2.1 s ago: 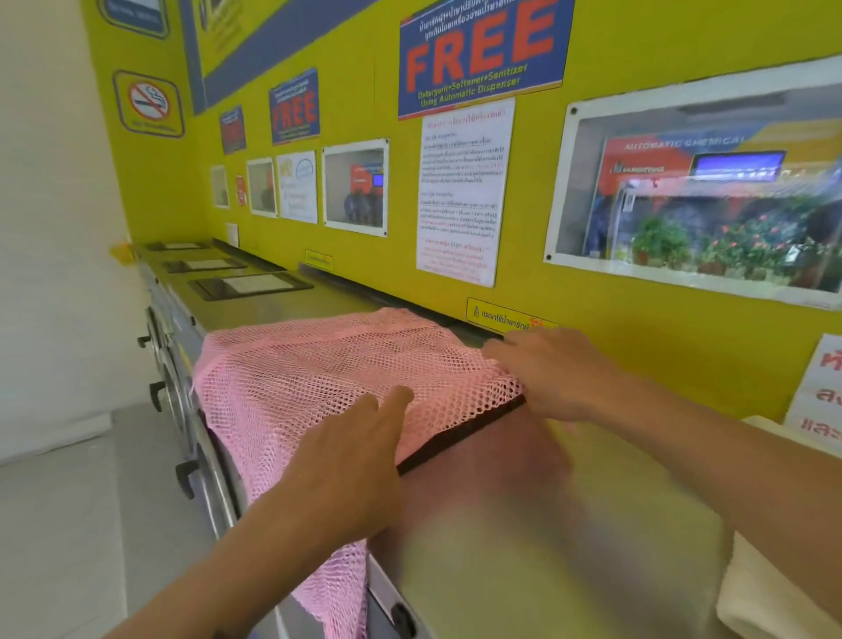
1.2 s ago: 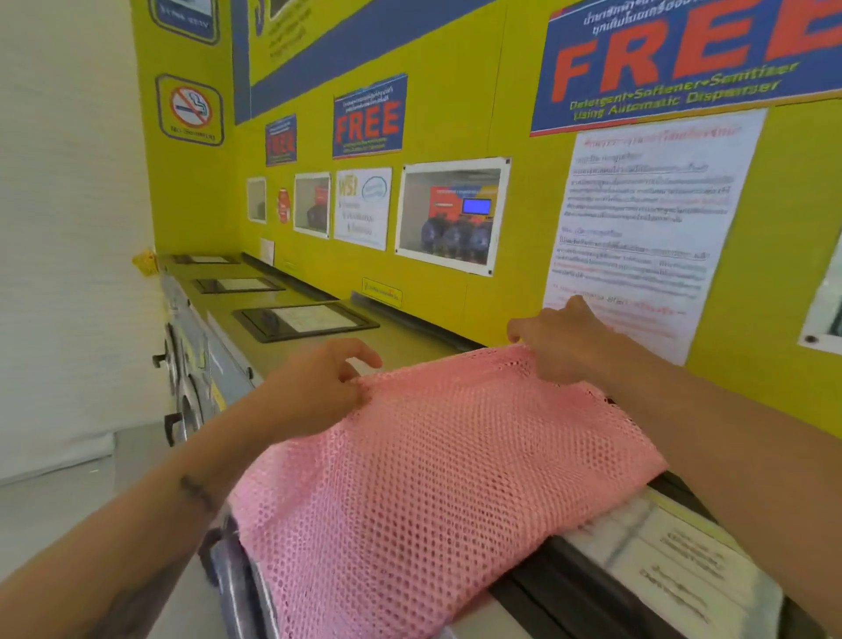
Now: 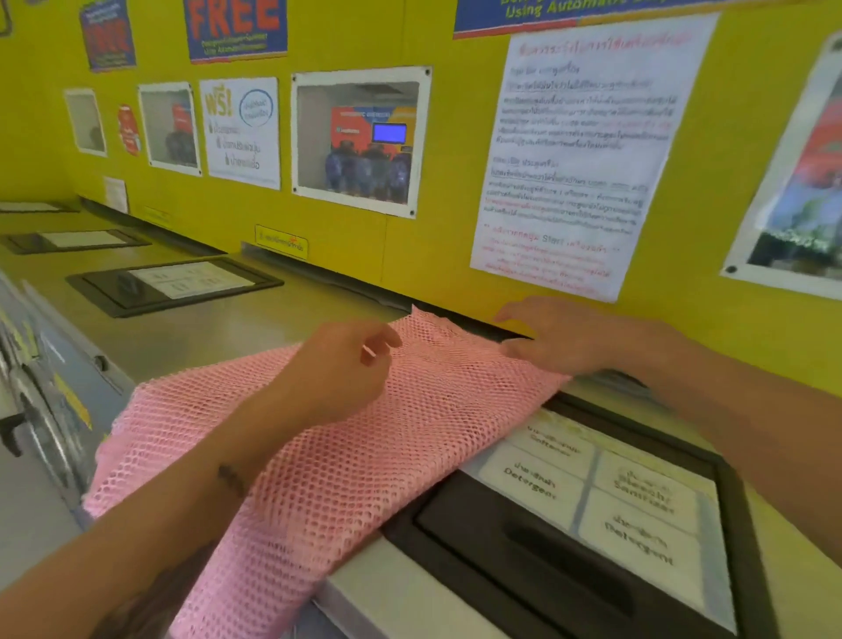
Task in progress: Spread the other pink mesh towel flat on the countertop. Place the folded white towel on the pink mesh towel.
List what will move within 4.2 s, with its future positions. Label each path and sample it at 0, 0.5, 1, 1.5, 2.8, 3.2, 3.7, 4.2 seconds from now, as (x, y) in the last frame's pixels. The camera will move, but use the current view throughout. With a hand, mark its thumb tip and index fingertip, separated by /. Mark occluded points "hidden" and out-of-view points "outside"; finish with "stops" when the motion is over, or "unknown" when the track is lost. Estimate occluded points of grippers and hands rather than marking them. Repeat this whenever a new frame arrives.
cream-white towel: hidden hidden hidden hidden outside (446, 335) (306, 430) (293, 418)
left hand: (396, 352)/(413, 340) outside outside outside (552, 332)/(571, 276) (287, 231)/(325, 230) (280, 338)/(302, 329) (375, 489)/(389, 482)
right hand: (503, 345)/(497, 317) outside outside outside outside (610, 203)/(594, 199) (487, 320)/(479, 308) (471, 339)/(449, 335)

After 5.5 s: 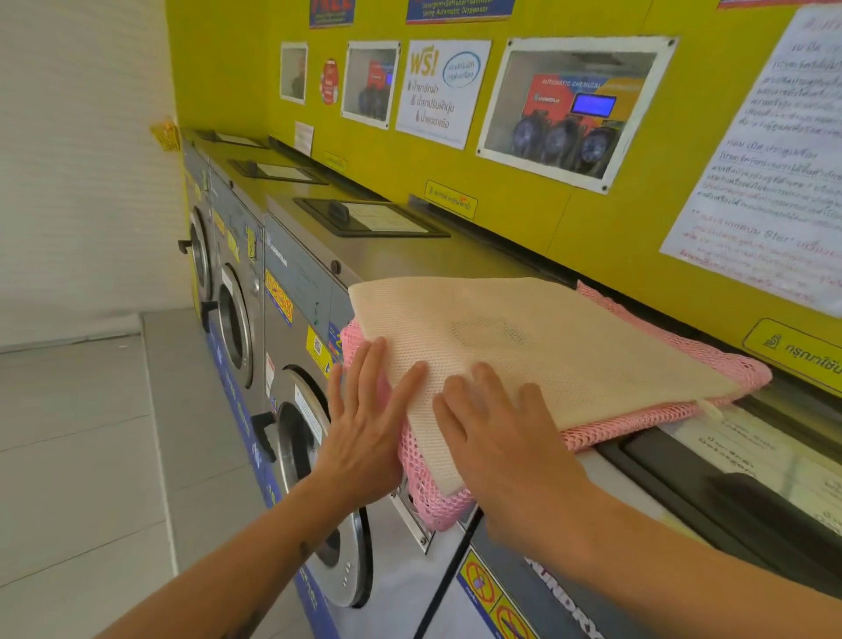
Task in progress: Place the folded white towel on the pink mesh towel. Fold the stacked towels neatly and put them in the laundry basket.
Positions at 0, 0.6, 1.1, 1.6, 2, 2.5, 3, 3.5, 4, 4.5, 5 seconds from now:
pink mesh towel: (441, 498) (593, 526) outside outside outside (615, 354) (587, 366) (586, 374) (588, 411) (580, 517) outside
cream-white towel: (513, 356) (567, 395) (718, 448) outside (786, 494) (739, 478) (704, 482) (668, 486) (552, 493) (527, 629) outside
left hand: (411, 434)/(412, 365) (477, 467)/(500, 416) (629, 560)/(642, 523) outside/(802, 601) outside (592, 240)/(602, 232) (579, 353)/(569, 316) (516, 288)/(527, 266) (529, 385)/(487, 311) (428, 412)/(422, 329) outside/(5, 567)
right hand: (477, 446)/(455, 389) (687, 479)/(609, 479) outside/(740, 506) outside/(828, 631) outside (645, 271)/(646, 276) (580, 303)/(576, 275) (642, 354)/(664, 287) (573, 367)/(594, 295) (535, 410)/(529, 309) outside/(235, 506)

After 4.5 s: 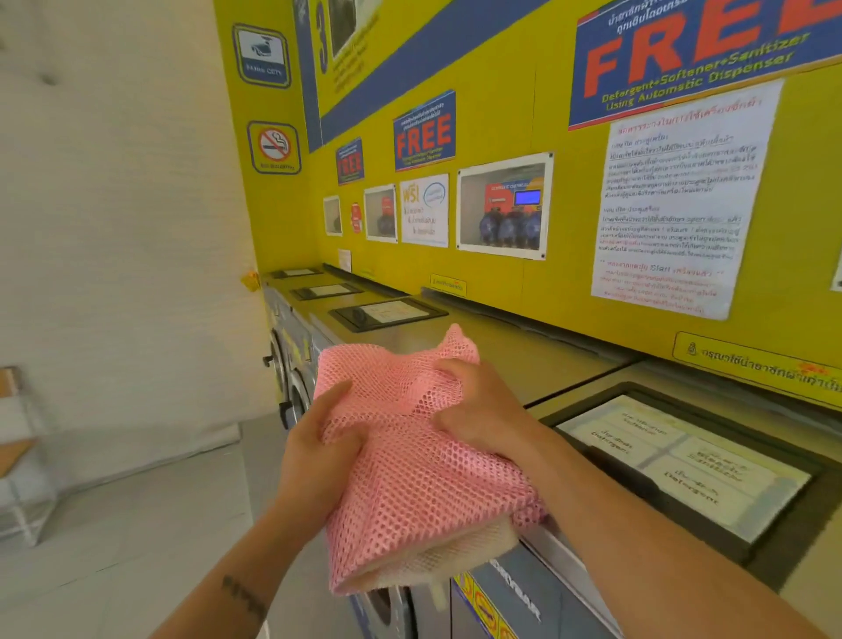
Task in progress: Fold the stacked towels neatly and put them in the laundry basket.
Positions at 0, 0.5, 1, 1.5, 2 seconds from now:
pink mesh towel: (414, 461) (207, 622) outside outside outside
cream-white towel: (434, 560) outside outside outside outside
left hand: (358, 426)/(352, 380) (153, 580)/(161, 525) outside outside outside
right hand: (431, 420)/(430, 359) (238, 582)/(268, 501) outside outside outside

